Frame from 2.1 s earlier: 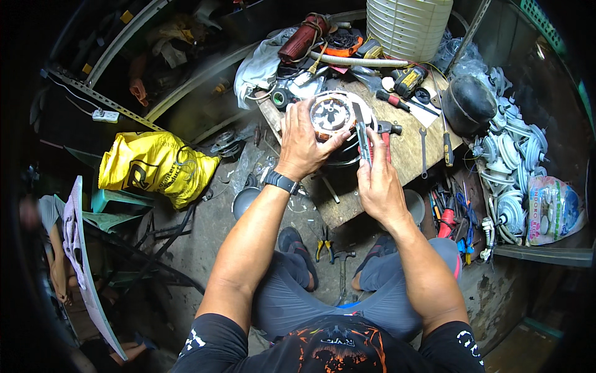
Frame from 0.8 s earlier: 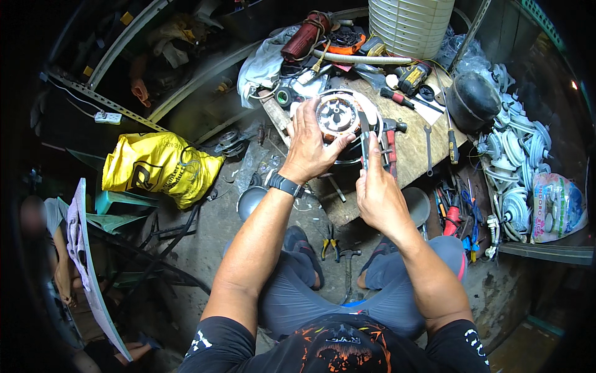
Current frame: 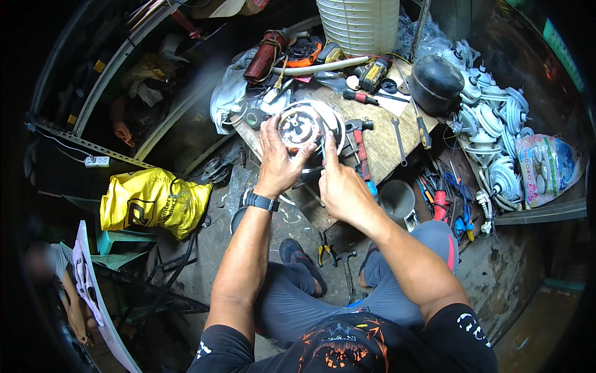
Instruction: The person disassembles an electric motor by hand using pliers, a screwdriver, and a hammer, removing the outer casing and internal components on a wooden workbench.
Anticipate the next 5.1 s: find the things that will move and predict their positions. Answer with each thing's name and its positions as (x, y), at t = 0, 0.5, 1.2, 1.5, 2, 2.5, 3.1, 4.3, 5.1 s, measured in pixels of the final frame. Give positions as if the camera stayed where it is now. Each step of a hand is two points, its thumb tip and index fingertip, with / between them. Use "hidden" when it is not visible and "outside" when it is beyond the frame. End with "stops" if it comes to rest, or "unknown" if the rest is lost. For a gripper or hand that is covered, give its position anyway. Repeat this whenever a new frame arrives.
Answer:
red-handled utility knife: (324, 152) (323, 153) (328, 153) (332, 157) (322, 152) (336, 153) (318, 160) (318, 153) (314, 160)
right hand: (323, 179)/(337, 135) (321, 177)/(337, 134) (325, 173)/(340, 132) (329, 178)/(341, 138) (329, 183)/(331, 135) (334, 172)/(346, 129) (314, 180)/(332, 138) (314, 171)/(332, 131) (305, 178)/(330, 140)

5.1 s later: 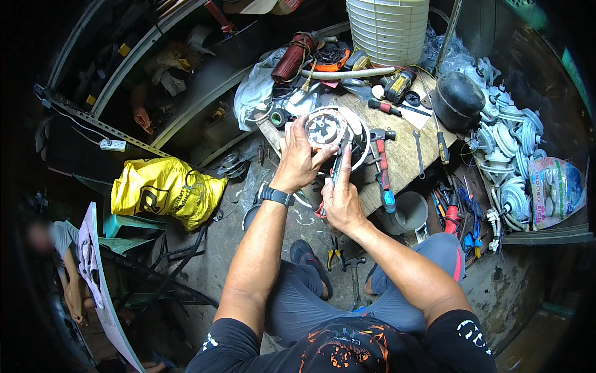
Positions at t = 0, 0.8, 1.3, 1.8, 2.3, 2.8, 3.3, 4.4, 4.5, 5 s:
red-handled utility knife: (337, 165) (364, 143) (358, 148) (355, 152) (371, 151) (364, 143) hidden (362, 153) (360, 150) (357, 140)
round motor stator with copper windings: (324, 130) (327, 131) (328, 131) (328, 131) (327, 133) (324, 133) (354, 122) (329, 132) stops
left hand: (336, 149)/(304, 116) (340, 147)/(309, 114) (338, 148)/(310, 115) (339, 148)/(311, 115) (337, 150)/(310, 117) (339, 148)/(309, 117) (365, 143)/(333, 110) (342, 150)/(312, 115) stops
right hand: (327, 181)/(355, 147) (366, 158)/(370, 123) (360, 165)/(362, 131) (358, 168)/(362, 131) (372, 170)/(371, 135) (368, 151)/(358, 125) (390, 140)/(377, 114) (368, 167)/(361, 135) (366, 165)/(361, 133) (364, 152)/(357, 122)

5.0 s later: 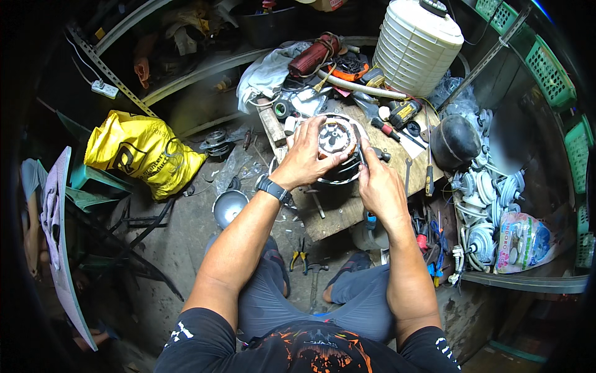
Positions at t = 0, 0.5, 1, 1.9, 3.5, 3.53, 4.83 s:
red-handled utility knife: (360, 155) (362, 159) (367, 171) (371, 147) (369, 161) (369, 159) (372, 142)
right hand: (364, 167)/(366, 138) (366, 174)/(366, 145) (372, 187)/(371, 157) (374, 162)/(371, 137) (380, 174)/(368, 146) (382, 173)/(371, 146) (374, 148)/(364, 126)

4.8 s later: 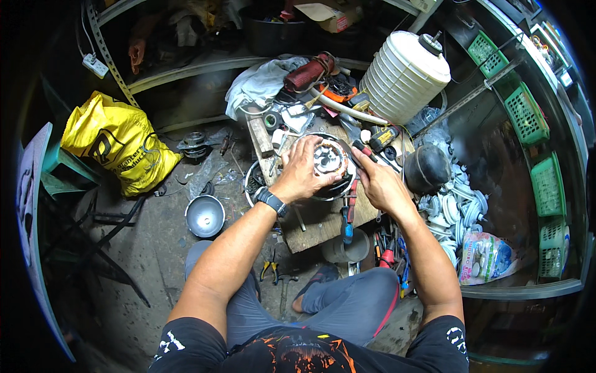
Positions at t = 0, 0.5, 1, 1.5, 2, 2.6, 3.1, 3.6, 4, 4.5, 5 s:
red-handled utility knife: (359, 164) (353, 161) (355, 167) (354, 175) (358, 189) (351, 146) (357, 149) (349, 145) (350, 150) (357, 151) (361, 166)
left hand: (338, 179)/(318, 137) (337, 178)/(320, 138) (338, 179)/(319, 137) (338, 178)/(320, 138) (337, 177)/(318, 135) (336, 178)/(318, 135) (337, 179)/(320, 138) (336, 179)/(320, 139) (337, 178)/(320, 133) (337, 184)/(314, 128) (337, 181)/(334, 142)
right hand: (361, 170)/(354, 149) (358, 167)/(352, 145) (358, 174)/(352, 150) (358, 188)/(356, 161) (359, 202)/(362, 176) (358, 154)/(347, 137) (364, 158)/(352, 142) (355, 153)/(345, 136) (354, 157)/(345, 141) (360, 157)/(350, 143) (366, 175)/(367, 157)

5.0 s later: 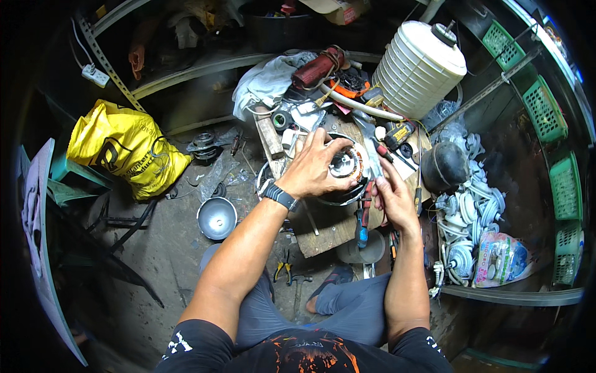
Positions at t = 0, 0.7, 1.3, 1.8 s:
red-handled utility knife: (375, 167) (378, 167) (362, 149) (366, 156)
left hand: (350, 184)/(347, 142) (349, 182)/(333, 136) (354, 182)/(330, 138) (353, 182)/(328, 138)
right hand: (381, 176)/(382, 157) (381, 181)/(381, 160) (379, 160)/(361, 140) (378, 165)/(357, 147)

